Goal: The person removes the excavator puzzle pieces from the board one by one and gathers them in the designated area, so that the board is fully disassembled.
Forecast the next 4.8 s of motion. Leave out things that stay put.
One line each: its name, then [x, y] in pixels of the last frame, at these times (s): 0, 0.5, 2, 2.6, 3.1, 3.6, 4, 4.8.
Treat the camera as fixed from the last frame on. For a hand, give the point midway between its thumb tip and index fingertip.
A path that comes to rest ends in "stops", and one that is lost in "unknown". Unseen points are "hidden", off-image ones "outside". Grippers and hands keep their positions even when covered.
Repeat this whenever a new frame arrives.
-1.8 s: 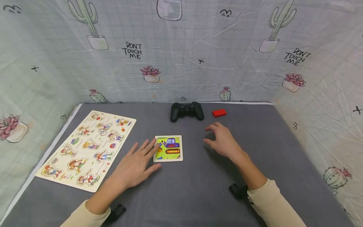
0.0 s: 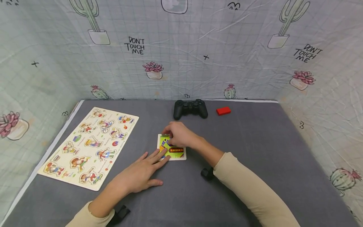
green jigsaw piece with excavator arm joint: [164, 139] [165, 140] [164, 139] [164, 139] [167, 137] [174, 134] [183, 133] [193, 132]
right hand: [164, 139] [163, 139] [163, 139] [163, 138] [166, 137] [174, 134] [181, 133] [192, 133]

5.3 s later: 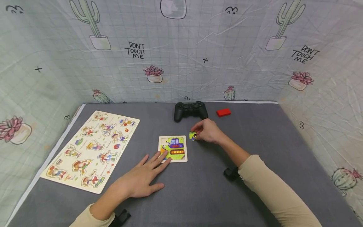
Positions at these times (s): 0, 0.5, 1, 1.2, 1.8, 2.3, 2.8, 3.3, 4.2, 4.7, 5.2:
right hand: [192, 136] [192, 136] [192, 137] [192, 137] [190, 135] [180, 136] [172, 140] [170, 142] stops

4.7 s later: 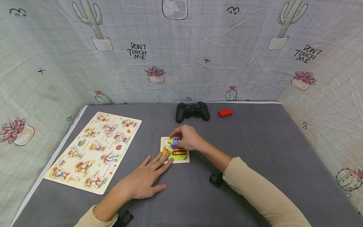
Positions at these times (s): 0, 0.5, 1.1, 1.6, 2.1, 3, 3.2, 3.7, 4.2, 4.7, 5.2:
green jigsaw piece with blue cab window: [175, 143] [175, 142] [176, 141] [178, 141] [183, 140] [197, 135] [201, 136] [206, 137] stops
right hand: [172, 142] [172, 143] [173, 142] [176, 141] [181, 140] [195, 136] [199, 137] [205, 137] stops

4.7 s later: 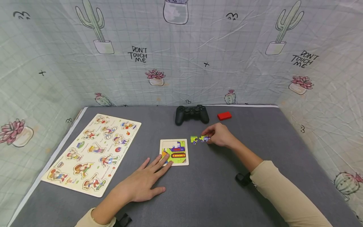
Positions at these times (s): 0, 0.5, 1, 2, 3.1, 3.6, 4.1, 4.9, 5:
right hand: [204, 139] [204, 139] [202, 136] [181, 141] [179, 146] stops

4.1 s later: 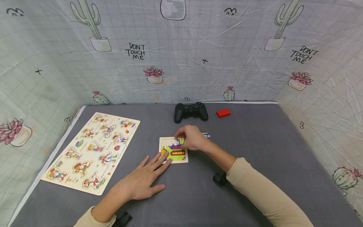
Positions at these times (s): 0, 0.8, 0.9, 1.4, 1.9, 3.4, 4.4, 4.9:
green corner jigsaw piece with cab edge: [181, 141] [181, 141] [181, 141] [182, 140] [187, 137] [215, 134] stops
right hand: [177, 144] [176, 145] [176, 145] [177, 143] [182, 139] [213, 135] stops

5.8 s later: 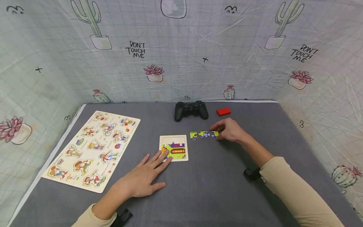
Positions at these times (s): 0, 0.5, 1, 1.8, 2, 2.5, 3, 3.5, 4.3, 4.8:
right hand: [213, 134] [211, 131] [196, 134] [167, 146] [166, 147] [166, 148] [165, 147] [166, 147] [164, 148] [167, 146]

